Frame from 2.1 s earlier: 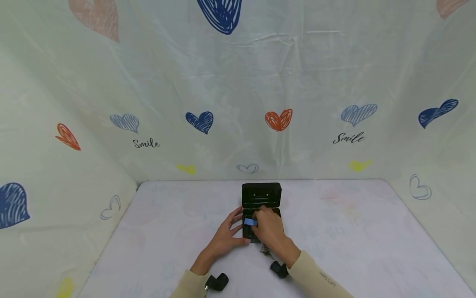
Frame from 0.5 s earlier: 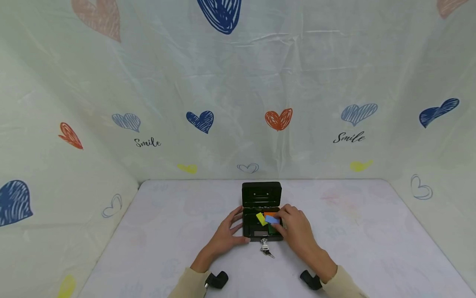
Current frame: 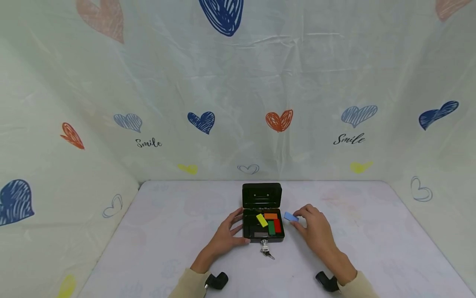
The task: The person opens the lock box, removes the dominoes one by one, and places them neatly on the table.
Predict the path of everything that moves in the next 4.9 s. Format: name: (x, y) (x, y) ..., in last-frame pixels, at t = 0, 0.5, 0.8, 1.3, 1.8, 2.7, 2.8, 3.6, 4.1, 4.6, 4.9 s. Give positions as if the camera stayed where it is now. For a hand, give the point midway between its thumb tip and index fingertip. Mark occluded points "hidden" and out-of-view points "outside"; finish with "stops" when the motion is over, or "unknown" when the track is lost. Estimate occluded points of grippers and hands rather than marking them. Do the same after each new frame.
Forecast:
light blue domino: (291, 217) (304, 216) (308, 214) (311, 211) (313, 210) (312, 209) (313, 208) (318, 205) stops
right hand: (292, 223) (305, 221) (311, 220) (314, 217) (315, 215) (315, 213) (316, 212) (322, 210) (322, 210) (322, 210) (318, 210)

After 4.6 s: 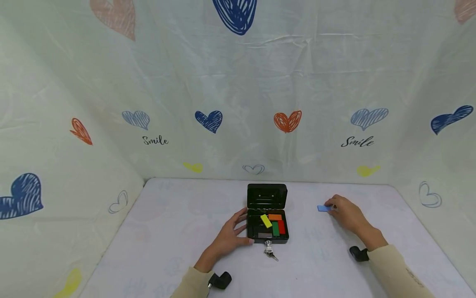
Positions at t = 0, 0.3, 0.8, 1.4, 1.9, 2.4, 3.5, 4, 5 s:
right hand: (328, 213) (323, 213) (310, 217) (292, 222) (277, 226) (268, 231) (264, 236) stops

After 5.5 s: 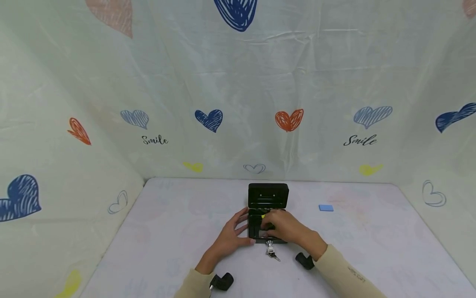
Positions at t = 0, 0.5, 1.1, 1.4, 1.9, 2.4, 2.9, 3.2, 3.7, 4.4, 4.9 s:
brown domino: (265, 233) (265, 231) (264, 229) (266, 227) (277, 227) (292, 227) (307, 226) (316, 225) (325, 222) (328, 217) (329, 215)
right hand: (262, 235) (262, 235) (262, 233) (263, 231) (274, 232) (289, 231) (305, 232) (315, 231) (323, 227) (327, 222) (327, 220)

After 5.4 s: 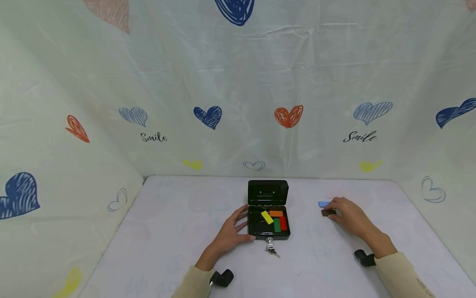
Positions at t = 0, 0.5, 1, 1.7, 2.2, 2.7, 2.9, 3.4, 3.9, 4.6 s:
right hand: (327, 216) (327, 216) (326, 216) (304, 221) (284, 222) (271, 221) (268, 221) (264, 221) (264, 220) (261, 224)

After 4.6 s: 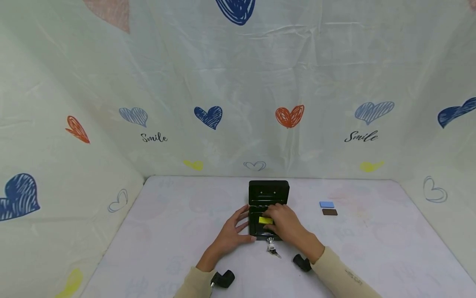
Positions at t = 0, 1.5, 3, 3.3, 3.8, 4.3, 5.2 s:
yellow domino: (266, 220) (276, 219) (318, 219) (324, 219) (330, 219) stops
right hand: (262, 225) (274, 224) (318, 225) (325, 224) (329, 223) stops

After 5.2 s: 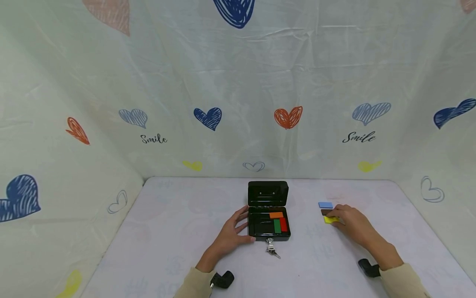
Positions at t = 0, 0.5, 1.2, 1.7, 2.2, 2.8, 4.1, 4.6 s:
orange domino: (276, 215) (276, 215) (276, 215) (276, 215) (276, 215) (275, 215) (272, 216) (266, 221)
right hand: (330, 225) (327, 223) (303, 224) (288, 225) (280, 222) (274, 221) (272, 223) (264, 226)

